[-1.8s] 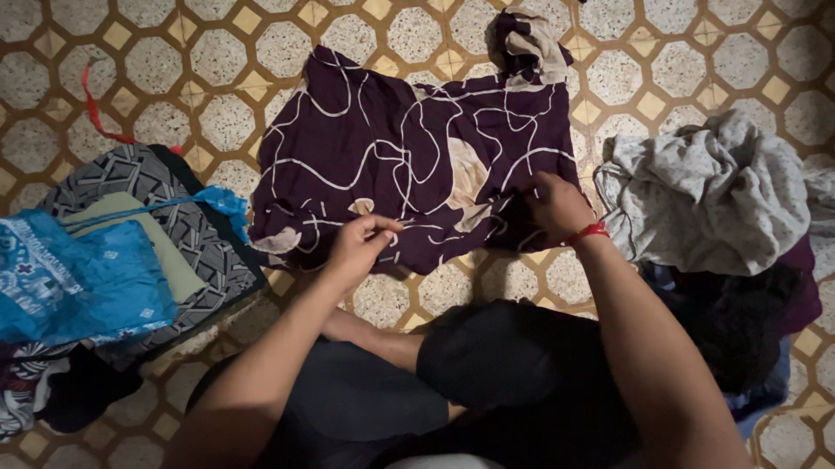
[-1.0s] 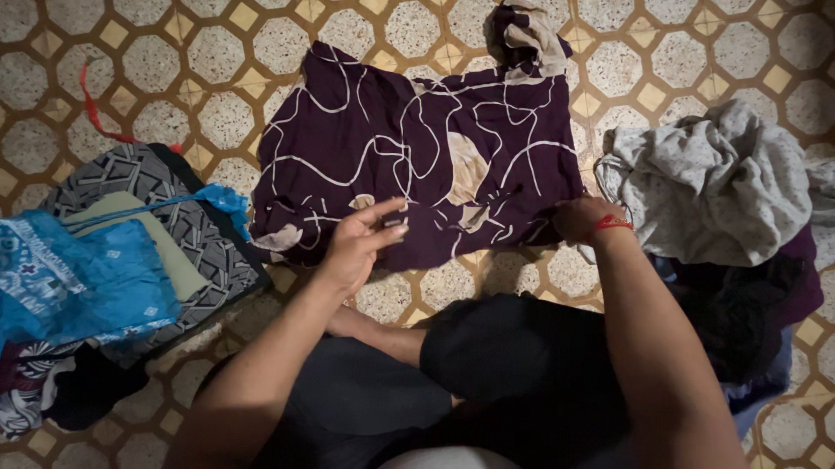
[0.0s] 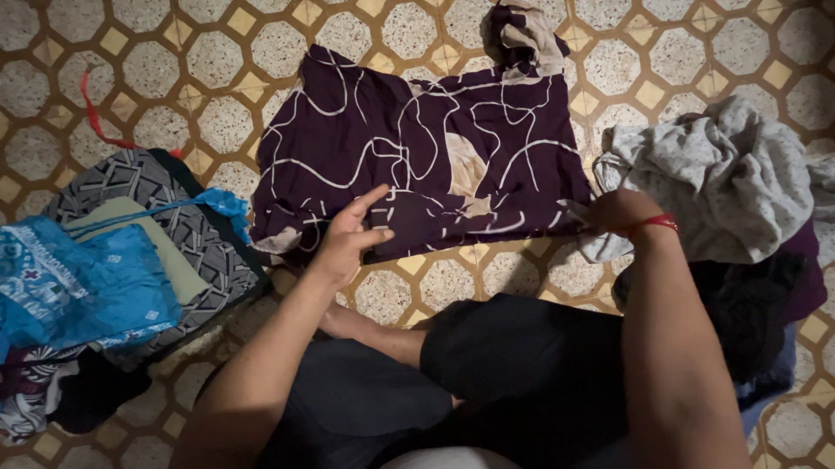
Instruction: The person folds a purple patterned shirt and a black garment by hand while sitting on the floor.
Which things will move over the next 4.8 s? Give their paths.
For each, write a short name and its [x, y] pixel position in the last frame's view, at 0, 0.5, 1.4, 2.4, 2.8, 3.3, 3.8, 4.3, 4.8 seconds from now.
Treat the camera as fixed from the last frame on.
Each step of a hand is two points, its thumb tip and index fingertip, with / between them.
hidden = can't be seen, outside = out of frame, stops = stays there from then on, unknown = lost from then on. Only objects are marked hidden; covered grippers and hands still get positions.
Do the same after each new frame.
left hand: [391, 235]/[388, 188] [395, 229]/[392, 204] [392, 251]/[383, 220] [376, 227]/[364, 220] [382, 244]/[364, 236] [379, 247]/[370, 243] [392, 248]/[386, 226] [406, 249]/[396, 242] [375, 229]/[373, 221]
right hand: [579, 224]/[599, 227] [589, 222]/[594, 213] [509, 214]/[504, 198] [511, 196]/[515, 190] [503, 205]/[506, 200] [506, 183]/[514, 182] [504, 188]/[512, 184] [506, 191]/[514, 188] [498, 202]/[506, 192]

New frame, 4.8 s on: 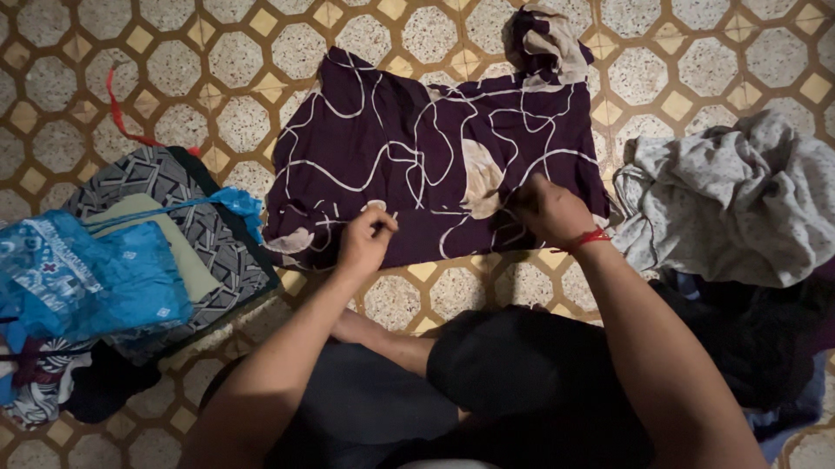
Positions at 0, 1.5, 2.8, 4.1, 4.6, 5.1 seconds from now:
purple patterned shirt: [436, 165] [433, 169] [447, 190] [433, 186] [439, 200] [432, 205]
left hand: [392, 227]/[390, 219] [398, 218]/[383, 181] [342, 192]/[358, 177] [337, 196]/[342, 191] [328, 221]/[331, 209] [353, 251]/[338, 230]
right hand: [516, 204]/[525, 195] [527, 244]/[540, 180] [521, 246]/[544, 180] [558, 76]/[567, 68] [596, 225]/[600, 215] [496, 245]/[498, 206]

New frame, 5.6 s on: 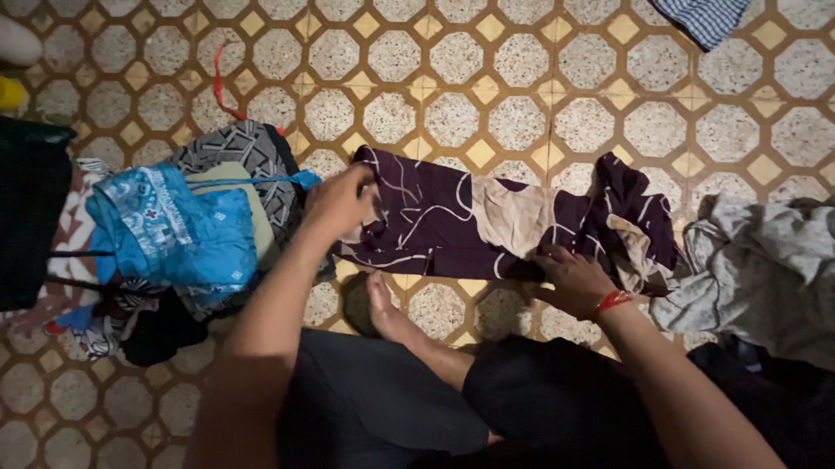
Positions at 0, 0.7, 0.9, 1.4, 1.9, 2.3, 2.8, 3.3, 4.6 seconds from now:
left hand: [374, 191]/[368, 177] [393, 181]/[387, 166] [390, 182]/[403, 155] [352, 152]/[363, 147] [381, 154]/[347, 118] [411, 194]/[383, 171] [345, 218]/[346, 194] [402, 221]/[383, 163] [502, 264]/[531, 204]
right hand: [532, 293]/[533, 257] [527, 304]/[533, 256] [527, 307]/[533, 257] [525, 305]/[532, 254] [524, 310]/[532, 256] [522, 309]/[531, 255] [522, 309]/[531, 254] [519, 304]/[530, 252] [530, 277]/[534, 275]

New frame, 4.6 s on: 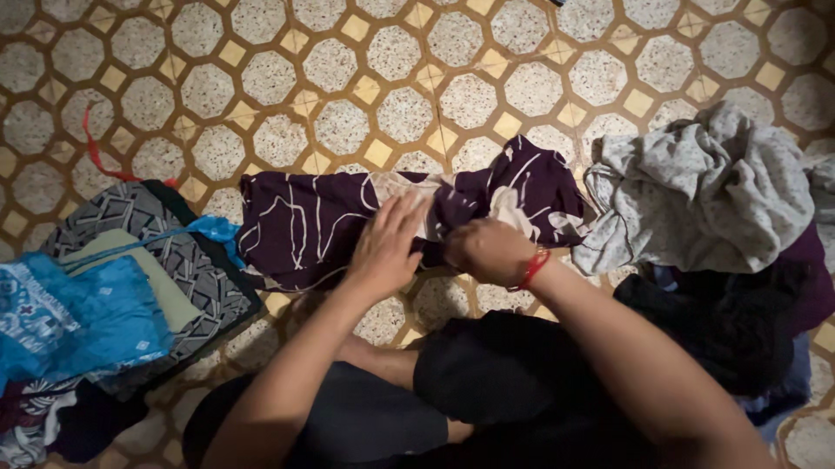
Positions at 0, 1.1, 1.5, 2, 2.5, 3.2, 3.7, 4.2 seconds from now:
left hand: [420, 257]/[427, 193] [445, 245]/[437, 233] [429, 239]/[418, 242] [387, 215]/[375, 201] [392, 227]/[396, 207] [403, 237]/[400, 210] [403, 230]/[395, 220] [413, 228]/[409, 226]
right hand: [448, 262]/[453, 260] [544, 208]/[537, 205] [530, 226]/[525, 194] [557, 181]/[554, 173] [546, 182]/[544, 175] [554, 187]/[560, 183] [552, 191]/[571, 173] [590, 158]/[605, 167]

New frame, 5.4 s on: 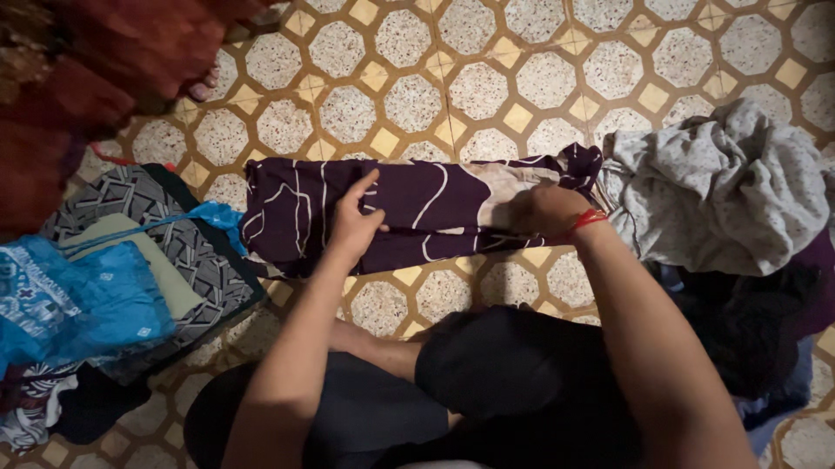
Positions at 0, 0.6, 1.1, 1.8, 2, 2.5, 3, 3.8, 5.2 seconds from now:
purple patterned shirt: [423, 214] [430, 212] [429, 209] [442, 212] [444, 214] [462, 213] [473, 211] [459, 205] [482, 199]
left hand: [383, 213]/[379, 170] [309, 195]/[271, 175] [309, 197]/[247, 178] [307, 221]/[272, 184] [308, 215]/[278, 168] [393, 214]/[358, 170] [377, 217]/[350, 203] [369, 216]/[360, 204] [410, 232]/[405, 215]
right hand: [514, 222]/[507, 212] [518, 211]/[503, 193] [450, 247]/[457, 204] [417, 228]/[428, 198] [422, 217]/[427, 199] [458, 195]/[433, 199] [447, 219]/[448, 195] [422, 240]/[431, 204] [515, 194]/[523, 178]

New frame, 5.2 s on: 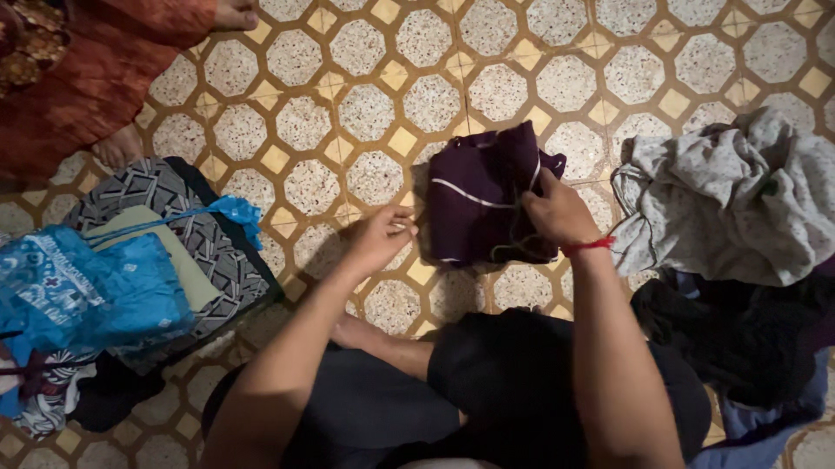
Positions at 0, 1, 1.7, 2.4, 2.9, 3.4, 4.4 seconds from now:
purple patterned shirt: [491, 198] [490, 201] [453, 189] [423, 211] [423, 217] [413, 211] [367, 183]
left hand: [417, 230]/[412, 212] [424, 240]/[415, 212] [423, 218]/[416, 190] [387, 206]/[372, 192] [382, 214]/[360, 195] [447, 263]/[449, 216] [358, 231]/[400, 187]
right hand: [524, 193]/[532, 177] [513, 196]/[547, 189] [439, 222]/[460, 174] [467, 201]/[489, 183] [456, 222]/[473, 208] [458, 227]/[486, 205] [657, 295]/[686, 282]

